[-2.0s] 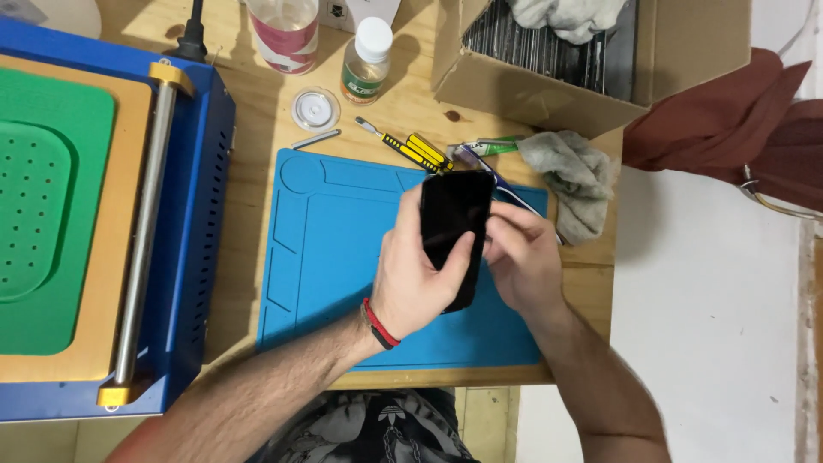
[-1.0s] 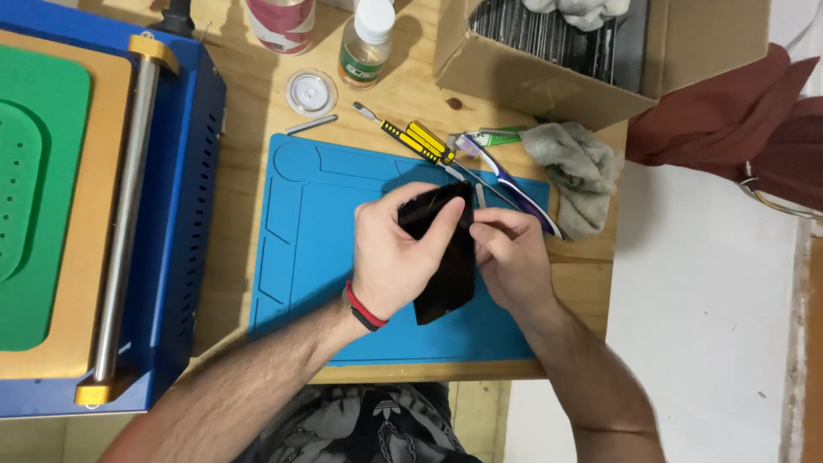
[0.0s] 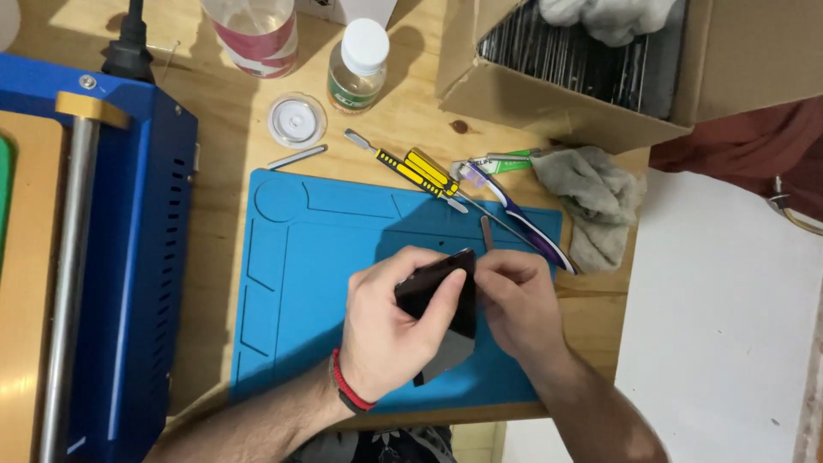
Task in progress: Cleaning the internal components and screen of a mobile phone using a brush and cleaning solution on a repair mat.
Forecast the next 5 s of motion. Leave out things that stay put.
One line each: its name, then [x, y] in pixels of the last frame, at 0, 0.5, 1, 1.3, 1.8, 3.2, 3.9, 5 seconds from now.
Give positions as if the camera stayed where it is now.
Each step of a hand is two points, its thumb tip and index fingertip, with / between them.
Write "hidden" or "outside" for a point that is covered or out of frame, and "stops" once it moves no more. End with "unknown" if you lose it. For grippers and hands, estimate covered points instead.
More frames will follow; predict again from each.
black phone screen panel: [440, 315] [440, 325] [442, 333] [439, 321] [420, 296] [400, 252] [422, 249] [439, 257]
left hand: [461, 279]/[457, 277] [464, 270]/[452, 280] [466, 272]/[459, 281] [457, 261]/[451, 267] [430, 239]/[425, 242] [411, 238]/[384, 207] [449, 261]/[444, 259] [461, 266]/[457, 272]
right hand: [478, 270]/[477, 288] [484, 267]/[483, 261] [495, 251]/[492, 274] [482, 266]/[476, 270] [459, 278]/[449, 283] [471, 275]/[473, 265] [477, 266]/[486, 274] [488, 273]/[507, 281]

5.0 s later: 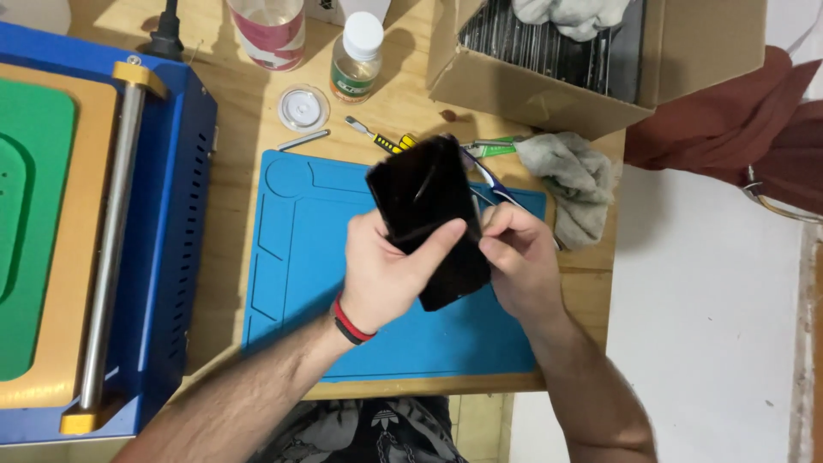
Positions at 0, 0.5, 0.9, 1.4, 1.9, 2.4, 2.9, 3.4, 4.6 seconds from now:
black phone screen panel: [432, 224] [441, 234] [451, 245] [398, 188] [401, 189] [407, 193] [444, 208] [462, 286] [469, 305]
purple and white toothbrush: [502, 194] [502, 194] [502, 194] [502, 194] [502, 194] [502, 194] [502, 194] [502, 194] [555, 232]
left hand: [452, 230]/[448, 235] [467, 236]/[454, 243] [468, 245]/[459, 247] [429, 199]/[420, 198] [456, 229]/[450, 205] [459, 236]/[455, 212] [479, 290]/[484, 220] [445, 236]/[460, 240] [473, 279]/[478, 287]
right hand: [477, 237]/[494, 246] [479, 244]/[497, 251] [481, 242]/[500, 252] [458, 251]/[461, 254] [482, 234]/[477, 234] [485, 223]/[477, 241] [527, 206]/[519, 203] [509, 214]/[501, 217] [508, 256]/[524, 231]

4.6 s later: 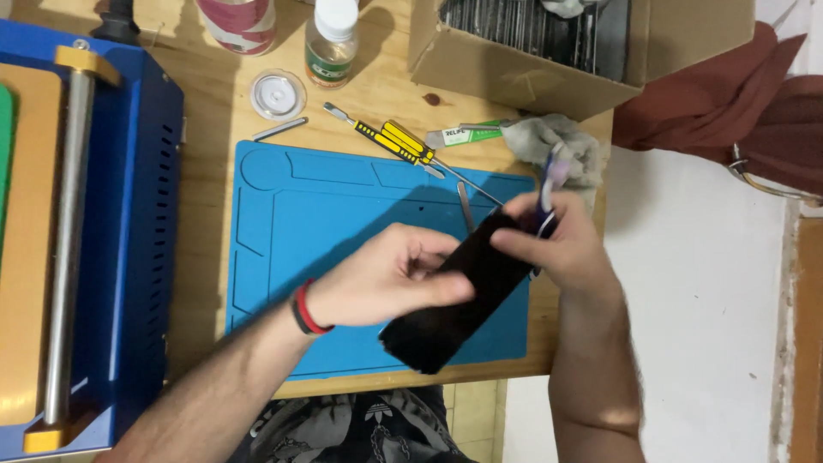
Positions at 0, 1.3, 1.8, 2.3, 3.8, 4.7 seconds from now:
black phone screen panel: [460, 293] [423, 166] [426, 166] [413, 161] [441, 176] [407, 160]
purple and white toothbrush: [545, 216] [509, 218] [491, 227] [494, 226] [531, 230] [509, 278]
left hand: [464, 267]/[469, 275] [432, 213]/[423, 175] [430, 211]/[419, 170] [427, 205]/[415, 163] [441, 220]/[431, 167] [423, 203]/[403, 154]
right hand: [499, 242]/[515, 216] [484, 229]/[511, 217] [467, 244]/[496, 222] [471, 245]/[499, 222] [471, 262]/[498, 227] [449, 239]/[460, 223]

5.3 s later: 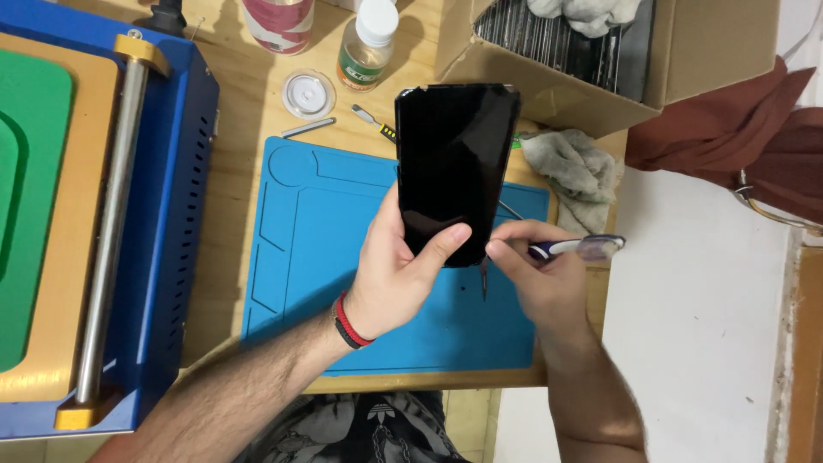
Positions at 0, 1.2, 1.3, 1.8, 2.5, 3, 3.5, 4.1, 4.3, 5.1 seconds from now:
black phone screen panel: [451, 176] [447, 183] [442, 193] [437, 200] [447, 205] [446, 205] [439, 196] [435, 191] [435, 191] [480, 233]
purple and white toothbrush: [566, 248] [535, 251] [550, 237] [543, 218] [516, 241] [513, 245] [569, 197] [536, 273] [529, 289] [586, 240]
left hand: [454, 221]/[442, 170] [466, 224]/[441, 151] [456, 218]/[440, 160] [458, 214]/[441, 163] [455, 223]/[436, 162] [456, 218]/[437, 162] [456, 211]/[434, 155] [448, 209]/[427, 168] [447, 209]/[427, 171] [485, 255]/[473, 220]
right hand: [483, 243]/[486, 238] [481, 292]/[488, 243] [564, 257]/[506, 234] [525, 238]/[536, 224] [497, 263]/[510, 241] [488, 268]/[507, 240] [550, 201]/[549, 209] [468, 251]/[477, 234] [468, 257]/[474, 232] [516, 234]/[524, 218]

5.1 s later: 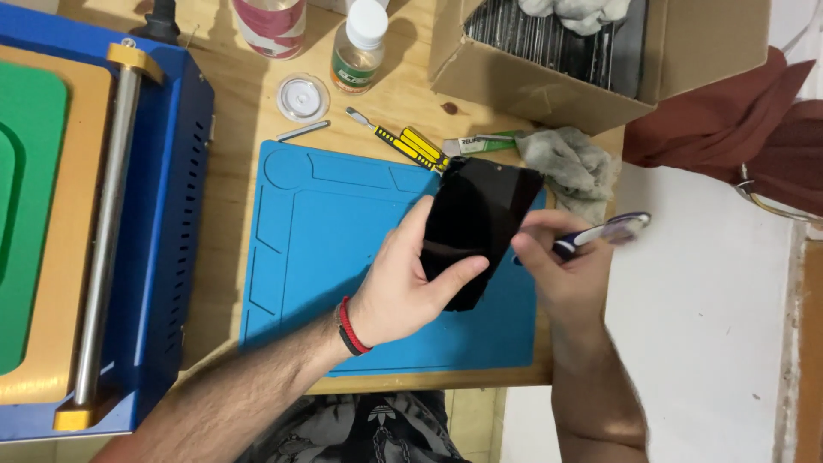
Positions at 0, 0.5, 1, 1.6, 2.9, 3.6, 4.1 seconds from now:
black phone screen panel: [476, 233] [523, 269] [579, 246] [480, 267] [495, 194] [504, 195] [532, 372]
purple and white toothbrush: [581, 238] [642, 274] [708, 238] [552, 334] [551, 276] [566, 278] [625, 319]
left hand: [480, 254]/[467, 221] [490, 292]/[482, 237] [417, 187]/[433, 174] [456, 214]/[472, 211] [473, 277]/[453, 155] [471, 274]/[457, 164] [462, 272]/[486, 267]
right hand: [512, 233]/[520, 217] [538, 248]/[550, 244] [615, 235]/[611, 234] [501, 282]/[496, 306] [515, 258]/[508, 224] [519, 262]/[526, 220] [595, 347]/[563, 363]

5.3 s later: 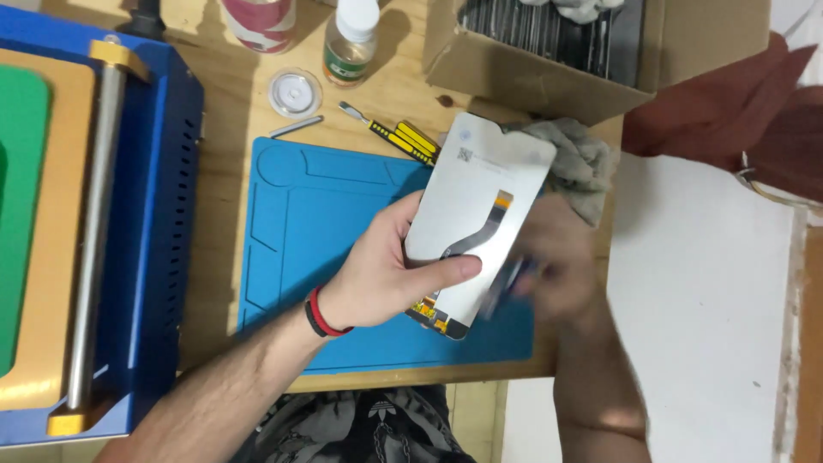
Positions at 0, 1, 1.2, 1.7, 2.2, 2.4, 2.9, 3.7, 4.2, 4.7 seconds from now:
black phone screen panel: [478, 226] [486, 227] [485, 224] [455, 249] [468, 300] [484, 274] [487, 261] [484, 262] [484, 280] [487, 256]
purple and white toothbrush: [512, 277] [616, 203] [566, 223] [558, 215] [578, 228] [590, 211] [609, 225] [603, 220] [590, 233] [570, 309]
left hand: [473, 263]/[470, 209] [482, 272]/[478, 228] [487, 271]/[466, 238] [474, 255]/[461, 189] [483, 267]/[489, 254] [463, 238]/[479, 248] [477, 260]/[480, 221] [476, 258]/[485, 206] [478, 264]/[507, 214] [467, 261]/[505, 246]
right hand: [525, 279]/[507, 256] [628, 230]/[565, 204] [509, 231]/[533, 243] [524, 211]/[513, 230] [505, 250]/[520, 239] [517, 229]/[532, 229] [535, 219]/[540, 208] [535, 217]/[539, 194] [516, 236]/[520, 223] [544, 239]/[526, 250]

